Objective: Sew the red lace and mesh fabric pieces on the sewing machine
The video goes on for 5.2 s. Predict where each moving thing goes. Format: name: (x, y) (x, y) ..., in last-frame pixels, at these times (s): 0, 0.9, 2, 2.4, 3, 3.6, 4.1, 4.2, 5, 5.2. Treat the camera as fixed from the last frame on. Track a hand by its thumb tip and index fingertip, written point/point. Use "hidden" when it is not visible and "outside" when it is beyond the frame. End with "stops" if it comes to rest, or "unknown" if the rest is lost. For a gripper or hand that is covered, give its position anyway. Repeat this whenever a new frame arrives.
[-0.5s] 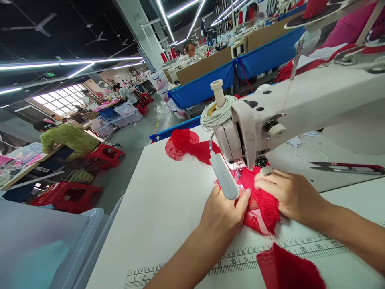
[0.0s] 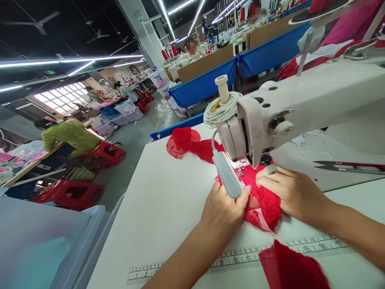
red lace and mesh piece: (261, 201) (260, 198) (251, 180) (257, 186) (257, 189) (256, 187) (254, 186) (254, 186) (250, 176) (249, 174)
red lace and mesh piece: (292, 268) (292, 268) (292, 268) (292, 268) (292, 268) (292, 268) (292, 268) (292, 268) (291, 257) (292, 258)
left hand: (236, 193)/(245, 188) (233, 194)/(246, 187) (244, 190)/(246, 199) (248, 198)/(243, 206) (289, 240)/(258, 207) (278, 228)/(252, 196) (272, 220)/(247, 186) (273, 220)/(247, 187) (235, 192)/(241, 202) (237, 192)/(248, 196)
right hand: (281, 191)/(268, 195) (285, 189)/(267, 190) (259, 185)/(264, 197) (287, 192)/(266, 192) (284, 195)/(276, 199) (287, 194)/(272, 196) (287, 189)/(264, 187) (288, 188)/(264, 186) (259, 192)/(254, 194) (259, 187)/(252, 191)

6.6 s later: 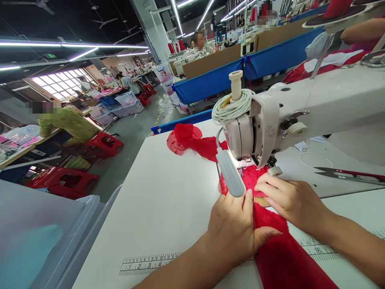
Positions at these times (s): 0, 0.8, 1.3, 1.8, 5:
red lace and mesh piece: (248, 177) (245, 175) (245, 173) (246, 172) (245, 165)
red lace and mesh piece: (283, 253) (282, 248) (280, 244) (280, 246) (288, 253)
left hand: (288, 240)/(252, 197) (278, 225)/(248, 184) (283, 231)/(252, 186) (278, 222)/(251, 181) (266, 212)/(239, 177)
right hand: (259, 191)/(258, 194) (261, 184)/(253, 183) (272, 191)/(251, 189) (270, 190)/(248, 185) unknown

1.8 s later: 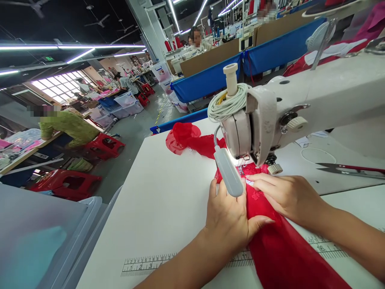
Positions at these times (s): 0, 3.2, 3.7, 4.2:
red lace and mesh piece: (282, 245) (286, 249) (283, 247) (290, 257)
left hand: (279, 221)/(251, 180) (267, 211)/(239, 175) (266, 211)/(240, 176) (218, 168)/(224, 163)

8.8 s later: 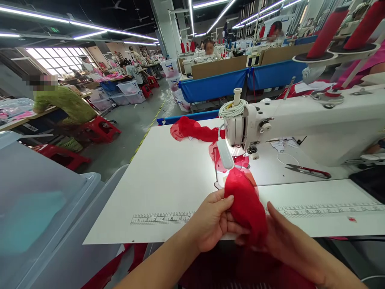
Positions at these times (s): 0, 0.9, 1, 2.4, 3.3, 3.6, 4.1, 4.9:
red lace and mesh piece: (245, 202) (252, 211) (251, 212) (255, 213) (253, 202) (255, 203) stops
left hand: (239, 197)/(245, 199) (254, 191)/(249, 198) (253, 185)/(244, 191) (238, 181)/(235, 190) (229, 177)/(233, 177) (230, 181)/(233, 178) (232, 183)/(232, 180) (232, 182)/(234, 174)
right hand: (265, 205)/(236, 219) (262, 198)/(253, 195) (259, 202)/(249, 200) (242, 180)/(233, 176) (249, 180)/(234, 173) (254, 179)/(234, 172) (250, 176)/(232, 169) (250, 176)/(233, 168)

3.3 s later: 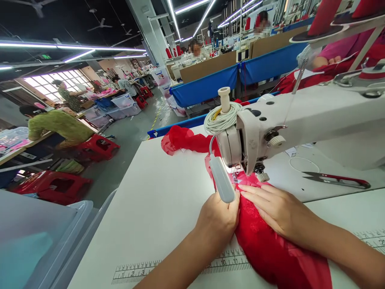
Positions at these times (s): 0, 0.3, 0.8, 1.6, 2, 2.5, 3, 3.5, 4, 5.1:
red lace and mesh piece: (271, 239) (274, 238) (275, 237) (276, 237) (275, 236) (275, 234) (271, 233) (270, 233) (269, 232) (266, 229)
left hand: (233, 202)/(239, 199) (235, 207)/(238, 200) (238, 208)/(238, 202) (238, 207)/(239, 194) (239, 207)/(237, 196) (237, 206)/(235, 196) (248, 218)/(233, 221) (265, 250)/(244, 198) (260, 245)/(243, 197) (256, 229)/(241, 204)
right hand: (260, 204)/(239, 194) (266, 201)/(239, 192) (261, 196)/(236, 188) (260, 195)/(237, 185) (258, 194)/(236, 184) (259, 191)/(237, 182) (265, 201)/(247, 203) (265, 201)/(248, 202) (263, 199)/(247, 198) (264, 200)/(248, 204)

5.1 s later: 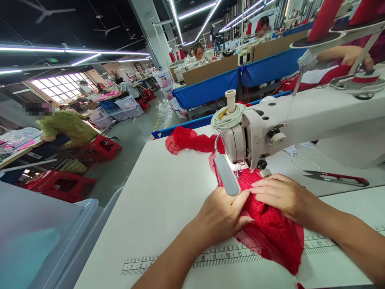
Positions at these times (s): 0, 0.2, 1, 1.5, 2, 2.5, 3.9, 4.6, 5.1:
red lace and mesh piece: (212, 162) (212, 162) (212, 162) (212, 162) (212, 162) (212, 162) (212, 162) (212, 162) (214, 146)
red lace and mesh piece: (269, 222) (268, 221) (266, 219) (264, 214) (264, 215) (263, 215) (259, 209) (257, 207) (256, 204)
left hand: (259, 222)/(244, 200) (266, 235)/(247, 197) (265, 234)/(245, 191) (258, 220)/(241, 188) (259, 218)/(244, 198) (258, 219)/(247, 193) (254, 215)/(244, 187) (253, 212)/(242, 185) (222, 160)/(222, 158)
right hand: (267, 196)/(251, 200) (269, 196)/(252, 200) (269, 191)/(252, 195) (269, 187)/(252, 192) (268, 194)/(249, 198) (275, 192)/(259, 202) (274, 187)/(256, 196) stops

